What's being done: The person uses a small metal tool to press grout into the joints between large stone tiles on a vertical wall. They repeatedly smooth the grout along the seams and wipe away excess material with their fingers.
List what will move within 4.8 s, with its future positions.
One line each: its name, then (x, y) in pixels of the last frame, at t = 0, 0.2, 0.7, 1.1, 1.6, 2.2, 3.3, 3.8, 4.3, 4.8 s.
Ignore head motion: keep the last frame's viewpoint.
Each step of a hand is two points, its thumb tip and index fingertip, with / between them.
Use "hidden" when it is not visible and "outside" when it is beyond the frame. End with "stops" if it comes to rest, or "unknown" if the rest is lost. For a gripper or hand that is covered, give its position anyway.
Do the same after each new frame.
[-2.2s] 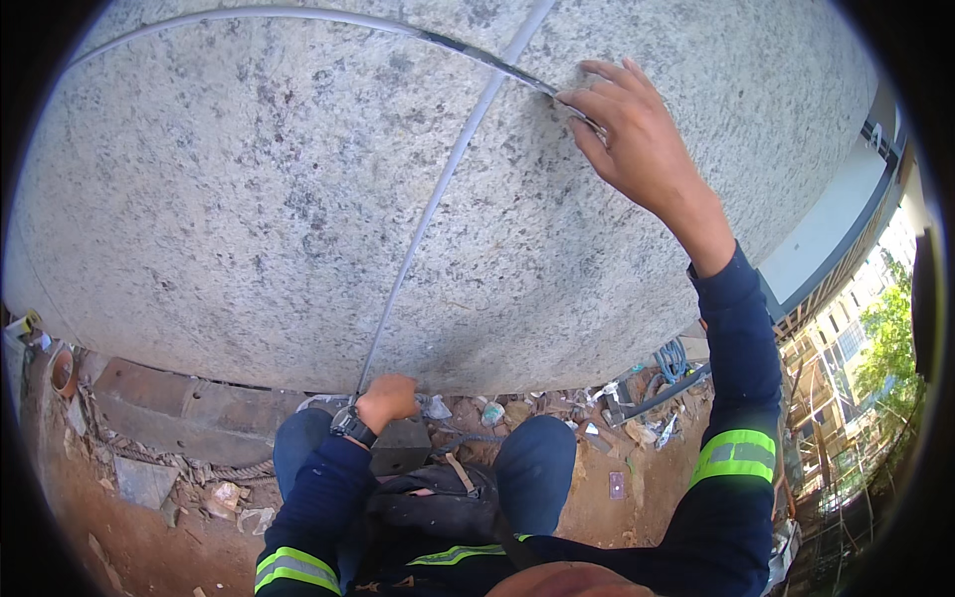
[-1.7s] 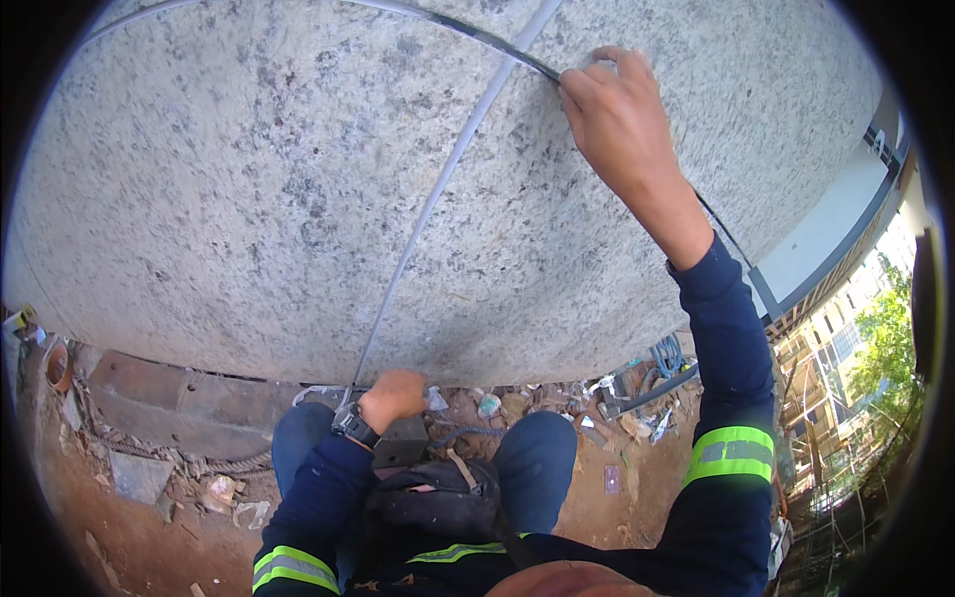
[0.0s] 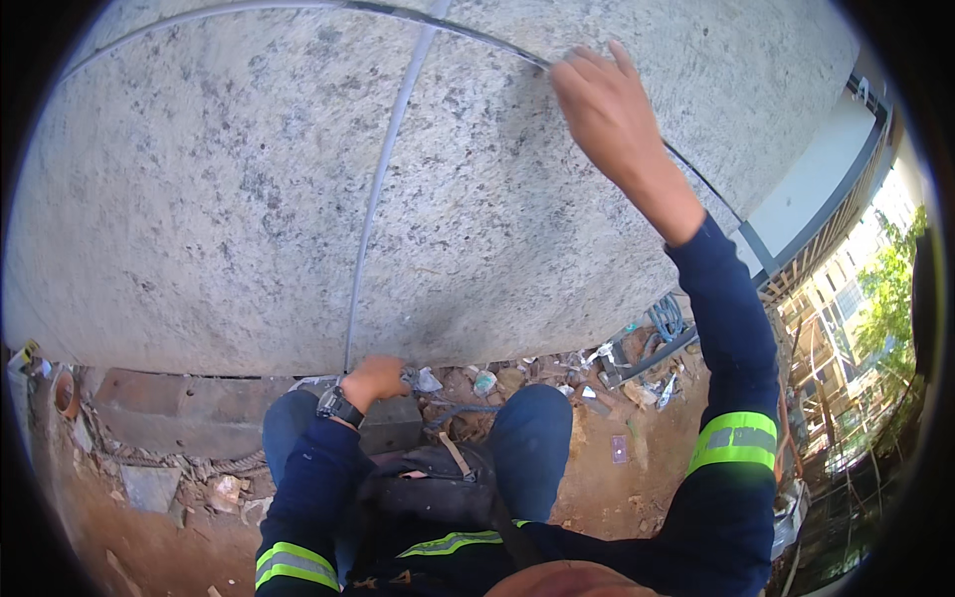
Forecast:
small flat metal grout tool: hidden (590, 91) (573, 82) (571, 82) (556, 74) (537, 64) (532, 60) (515, 53) (549, 65) (579, 78)
right hand: (556, 80)/(558, 80) (584, 93)/(587, 84) (567, 88)/(569, 78) (567, 81)/(568, 73) (551, 64)/(552, 62) (534, 53)/(536, 56) (528, 62)/(530, 55) (507, 44)/(509, 46) (493, 50)/(493, 44) (579, 86)/(585, 82)

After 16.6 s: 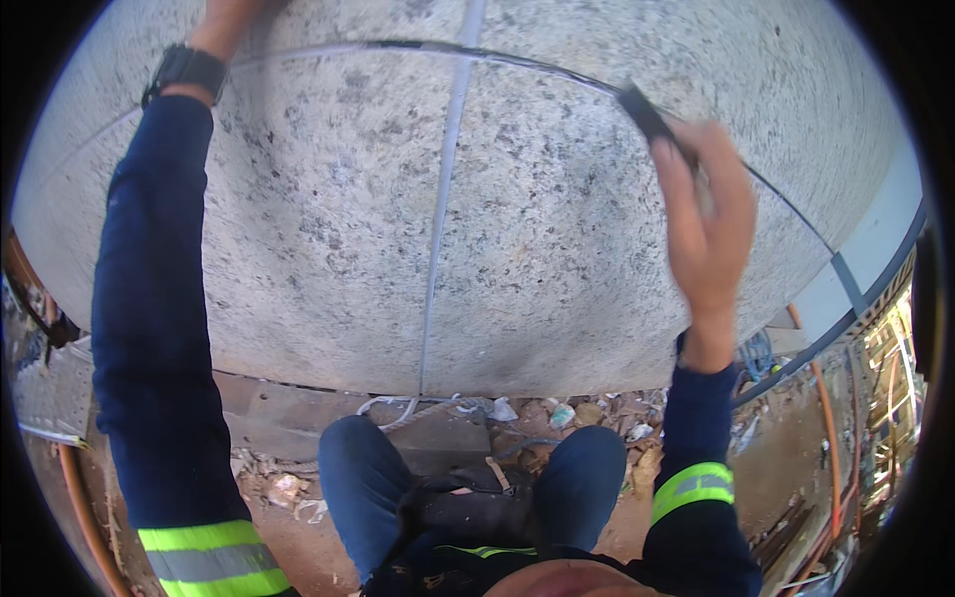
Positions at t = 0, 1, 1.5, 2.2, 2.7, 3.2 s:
small flat metal grout tool: (652, 121) (496, 371) (530, 342) (471, 56) (467, 53) hidden
left hand: outside (538, 132)/(552, 71) (523, 371)/(514, 344) (453, 71)/(456, 53) (456, 54)/(447, 47) (385, 49)/(401, 40)
right hand: (653, 170)/(652, 161) (502, 376)/(501, 367) (541, 350)/(541, 333) (526, 350)/(526, 320) (506, 373)/(504, 341) (447, 378)/(443, 345)

